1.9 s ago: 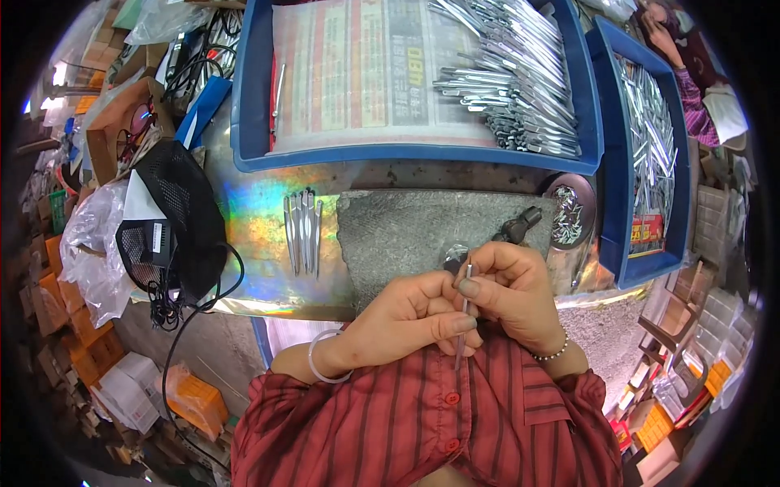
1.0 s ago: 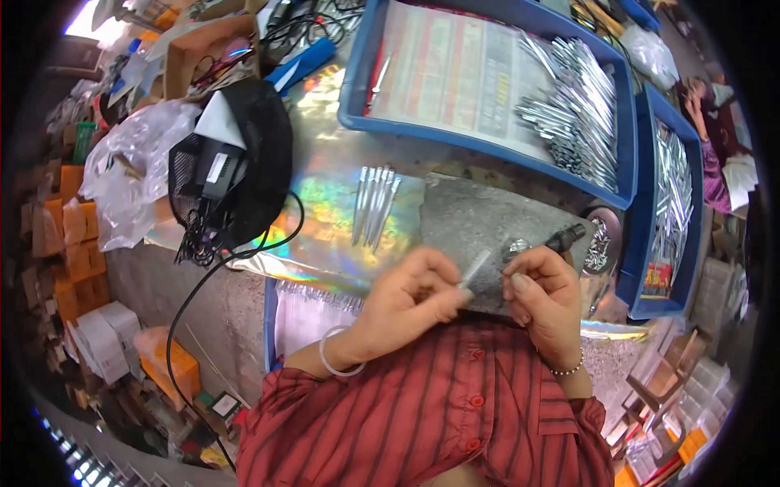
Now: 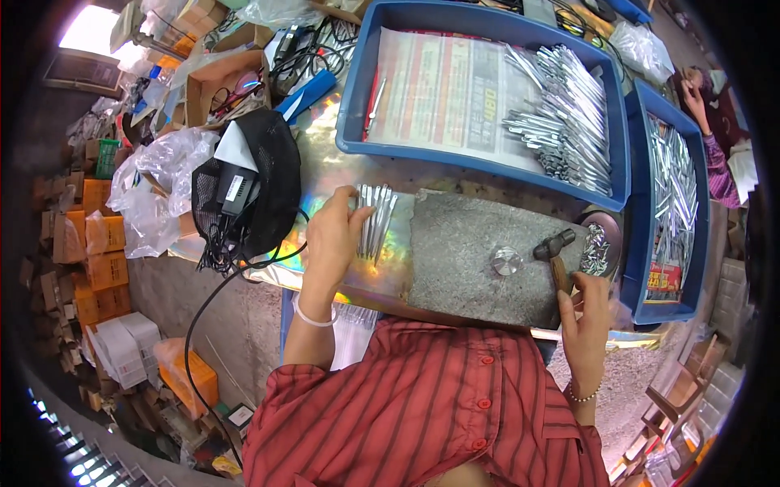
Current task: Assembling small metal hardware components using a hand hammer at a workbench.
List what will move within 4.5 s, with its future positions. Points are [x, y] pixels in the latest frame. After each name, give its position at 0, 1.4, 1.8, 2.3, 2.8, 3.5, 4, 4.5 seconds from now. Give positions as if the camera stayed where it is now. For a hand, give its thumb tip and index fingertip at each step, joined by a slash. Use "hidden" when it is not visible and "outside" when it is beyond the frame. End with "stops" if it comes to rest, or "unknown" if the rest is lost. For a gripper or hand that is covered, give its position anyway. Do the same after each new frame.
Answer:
wooden-handled ball-peen hammer: [557, 261] [578, 272] [605, 250] [600, 237] [626, 247] [552, 271] [552, 271] [564, 259]
pointed silver compass leg: hidden [528, 51] [483, 238] [461, 275] [445, 256] [476, 261] [479, 270] [471, 268]
left hand: [367, 213]/[353, 198] [503, 41]/[504, 39] [445, 238]/[458, 232] [461, 280]/[473, 271] [460, 270]/[464, 264] [488, 279]/[491, 276] [489, 289]/[495, 281] [484, 279]/[488, 275]
right hand: [569, 297]/[579, 278] [579, 300]/[586, 286] [603, 266]/[610, 261] [600, 255]/[607, 259] [611, 262]/[613, 264] [518, 315]/[522, 295] [511, 318]/[522, 296] [546, 288]/[533, 277]

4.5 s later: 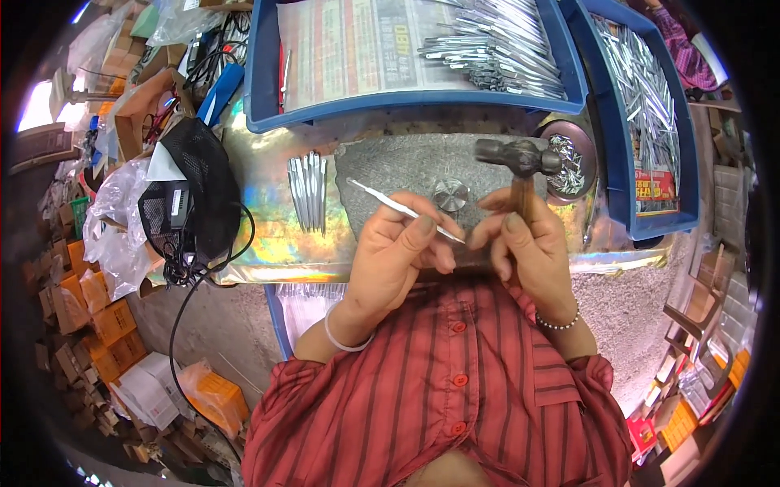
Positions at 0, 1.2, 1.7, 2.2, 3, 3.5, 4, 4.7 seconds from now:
wooden-handled ball-peen hammer: [522, 177] [524, 192] [491, 209] [534, 244] [626, 297] [542, 203] [524, 168] [524, 168]
pointed silver compass leg: [406, 211] [436, 222] [476, 219] [473, 214] [476, 218] [347, 172] [384, 168] [494, 232]
silver compass leg with screw clamp: [590, 223] [590, 223] hidden hidden hidden hidden [599, 191] [519, 268]
left hand: [423, 219]/[430, 214] [449, 208]/[452, 202] [450, 226]/[459, 215] [453, 207]/[463, 203] [451, 209]/[465, 204] [397, 189]/[411, 192] [406, 184]/[417, 161] [485, 250]/[502, 225]
right hand: [504, 214]/[488, 205] [500, 231]/[500, 213] [500, 260]/[497, 221] [557, 296]/[561, 239] [574, 314]/[576, 273] [559, 237]/[565, 198] [593, 204]/[607, 181] [536, 255]/[533, 232]

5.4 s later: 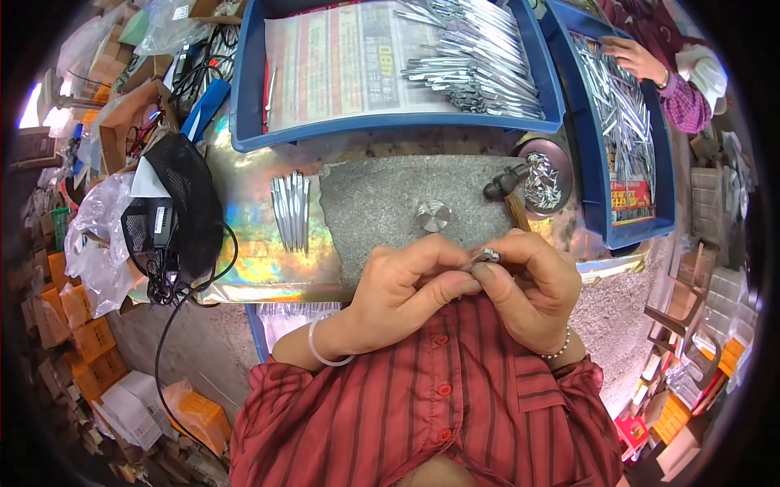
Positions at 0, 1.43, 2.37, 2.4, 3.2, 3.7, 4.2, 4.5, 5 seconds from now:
pointed silver compass leg: [480, 258] [461, 267] [480, 264] [479, 265] [481, 274] [475, 273] [419, 217] [373, 234] [371, 219]
silver compass leg with screw clamp: [492, 257] [464, 264] [482, 266] [481, 266] [492, 268] [483, 272] [572, 255] [578, 211] [572, 231]
left hand: [467, 281]/[467, 270] [477, 263]/[463, 262] [511, 250]/[488, 254] [511, 252]/[489, 254] [499, 268]/[490, 265] [490, 252]/[485, 262] [433, 249]/[431, 225] [392, 236]/[382, 222] [404, 236]/[403, 228]
right hand: [477, 271]/[485, 256] [480, 216]/[491, 229] [511, 203]/[517, 222] [511, 204]/[517, 223] [490, 226]/[501, 235] [482, 219]/[486, 230] [587, 224]/[583, 220] [572, 216]/[586, 201] [516, 242]/[532, 211]

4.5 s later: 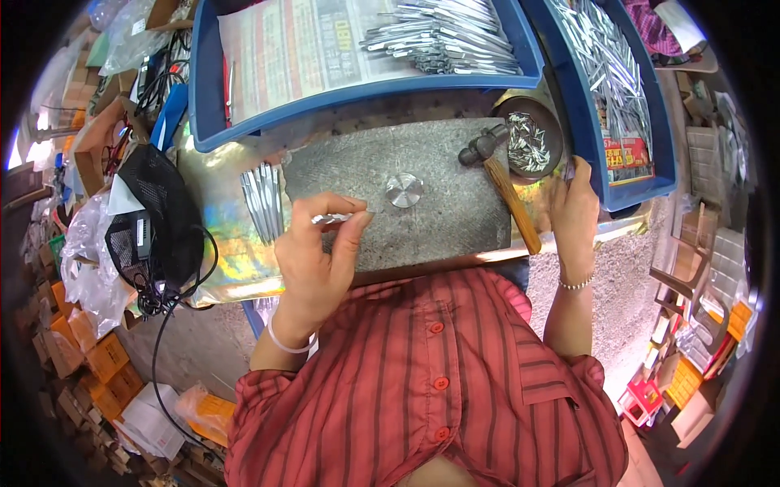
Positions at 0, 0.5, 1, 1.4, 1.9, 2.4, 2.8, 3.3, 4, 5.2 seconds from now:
wooden-handled ball-peen hammer: [501, 183] [496, 173] [497, 174] [502, 175] [498, 185] [502, 217] [453, 191] [521, 241] [478, 238] [481, 156]
pointed silver compass leg: [339, 218] [338, 202] [357, 187] [358, 189] [363, 197] [410, 180] [435, 207] [428, 208] [427, 201] [345, 165]
silver compass leg with screw clamp: [569, 172] [562, 193] [562, 193] [562, 193] [562, 193] hidden hidden hidden hidden [562, 176]
left hand: [360, 217]/[346, 203] [374, 215]/[373, 207] [390, 197]/[391, 192] [392, 198]/[392, 195] [397, 198]/[395, 193] [403, 217]/[416, 201] [410, 216]/[417, 204] [409, 206]/[417, 201] [409, 212]/[419, 206] [373, 185]/[372, 150]
right hand: [563, 177]/[577, 160] [502, 210]/[516, 174] [506, 207]/[517, 174] [502, 217]/[506, 192] [502, 222]/[500, 194] [467, 265]/[466, 218] [452, 243]/[451, 204] [530, 295]/[528, 231] [533, 306]/[537, 246] [565, 184]/[570, 170]

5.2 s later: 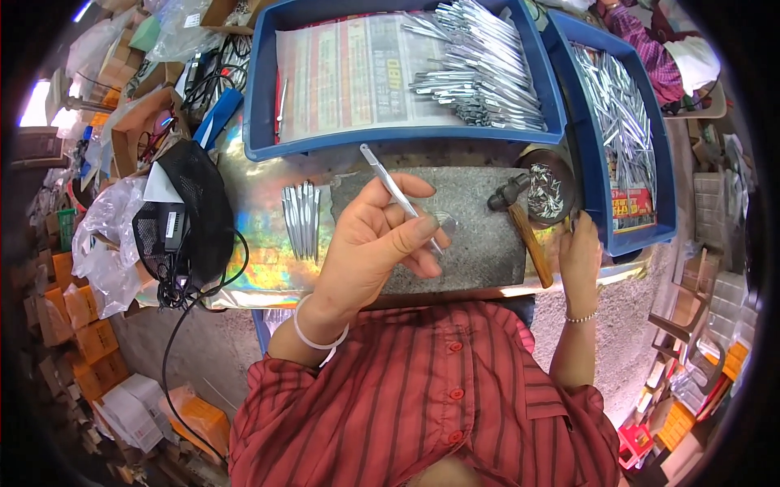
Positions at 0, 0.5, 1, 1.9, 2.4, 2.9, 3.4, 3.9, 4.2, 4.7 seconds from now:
pointed silver compass leg: [400, 197] [443, 239] [464, 256] [473, 258] [470, 258] [458, 265] [467, 268] [486, 282] [495, 285] [499, 289]
silver compass leg with screw clamp: [573, 224] [562, 293] [483, 273] [487, 259] [484, 259] [472, 263] [481, 265] [499, 281] [504, 284] [506, 288]
left hand: [424, 218]/[423, 188] [448, 255]/[456, 228] [454, 274]/[464, 258] [465, 275]/[458, 266] [462, 272]/[455, 265] [466, 264]/[458, 249] [486, 250]/[472, 246] [503, 278]/[490, 268] [516, 279]/[498, 271] [523, 283]/[506, 271]
right hand: [575, 231]/[581, 218] [573, 276]/[566, 278] [489, 265]/[487, 256] [470, 269]/[481, 256] [465, 268]/[475, 253] [473, 213]/[482, 223] [487, 205]/[495, 218] [524, 227]/[523, 242] [531, 231]/[530, 245] [536, 235]/[534, 248]

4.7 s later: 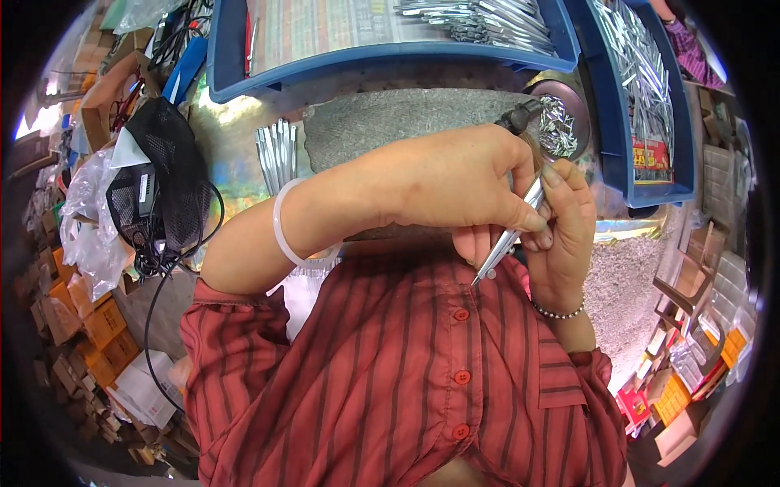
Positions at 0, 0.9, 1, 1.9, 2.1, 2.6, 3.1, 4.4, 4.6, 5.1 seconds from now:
pointed silver compass leg: [508, 231] [516, 237] [511, 235] [489, 209] [485, 203] [422, 216] [402, 190] [475, 166] [474, 165] [485, 170]
silver compass leg with screw clamp: [516, 231] [522, 238] [517, 237] [497, 210] [493, 204] [430, 214] [409, 187] [485, 166] [484, 165] [495, 171]
left hand: [539, 225]/[517, 210] [545, 237]/[512, 231] [538, 233]/[507, 229] [514, 193]/[489, 195] [514, 191]/[484, 189] [444, 212]/[419, 214] [417, 169]/[395, 174] unknown
right hand: [553, 168]/[550, 184] [558, 171]/[558, 181] [550, 169]/[552, 180] [515, 141]/[521, 160] [518, 134]/[523, 152] [449, 145]/[461, 159] [416, 110]/[430, 125] [493, 85]/[502, 102] [494, 88]/[503, 104] [515, 97]/[518, 114]

